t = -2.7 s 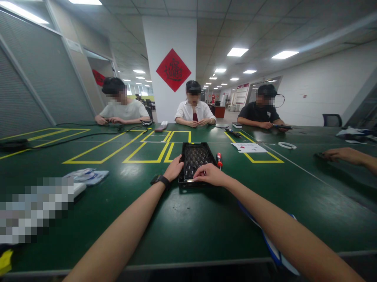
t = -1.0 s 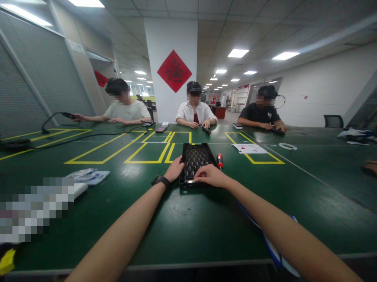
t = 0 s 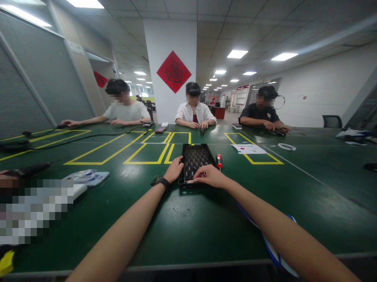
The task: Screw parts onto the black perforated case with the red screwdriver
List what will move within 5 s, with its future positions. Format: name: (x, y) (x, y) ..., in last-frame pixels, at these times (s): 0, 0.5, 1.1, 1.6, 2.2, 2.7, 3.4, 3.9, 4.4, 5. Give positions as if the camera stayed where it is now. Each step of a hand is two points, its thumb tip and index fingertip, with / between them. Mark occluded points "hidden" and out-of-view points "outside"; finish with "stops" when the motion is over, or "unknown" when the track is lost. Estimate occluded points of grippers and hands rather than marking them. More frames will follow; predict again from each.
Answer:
red and black screwdriver: (219, 164) (219, 164) (219, 164) (219, 164) (219, 164) (219, 164) (219, 164) (219, 164) (219, 163) (226, 155)
right hand: (195, 182)/(195, 180) (195, 182)/(195, 180) (195, 181)/(195, 180) (196, 182)/(194, 180) (196, 182)/(194, 181) (196, 181)/(194, 181) (195, 182)/(195, 180) (200, 168)/(198, 170) (218, 165)/(224, 167) (220, 155)/(217, 159)

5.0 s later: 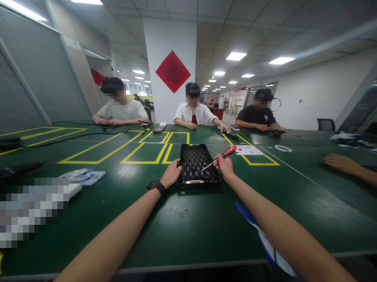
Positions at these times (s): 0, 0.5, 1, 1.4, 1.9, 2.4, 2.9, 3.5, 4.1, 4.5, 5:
red and black screwdriver: (224, 155) (224, 154) (222, 153) (221, 153) (220, 154) (214, 156) (213, 157) (217, 150) (211, 150) (207, 152) (207, 152)
left hand: (180, 167)/(182, 159) (181, 166)/(184, 158) (192, 170)/(193, 168) (191, 170)/(193, 166) (189, 166)/(192, 162) (183, 159)/(189, 173) (184, 160)/(190, 173) (188, 161)/(189, 169) (194, 170)/(191, 171) (192, 172)/(192, 174) (192, 173)/(193, 174)
right hand: (218, 156)/(215, 159) (216, 156)/(213, 159) (212, 153)/(208, 157) (212, 154)/(209, 156) (210, 155)/(206, 158) (206, 158)/(203, 162) (205, 159)/(202, 163) (208, 151)/(206, 157) (205, 152)/(201, 152) (204, 155)/(200, 153) (203, 156)/(199, 155)

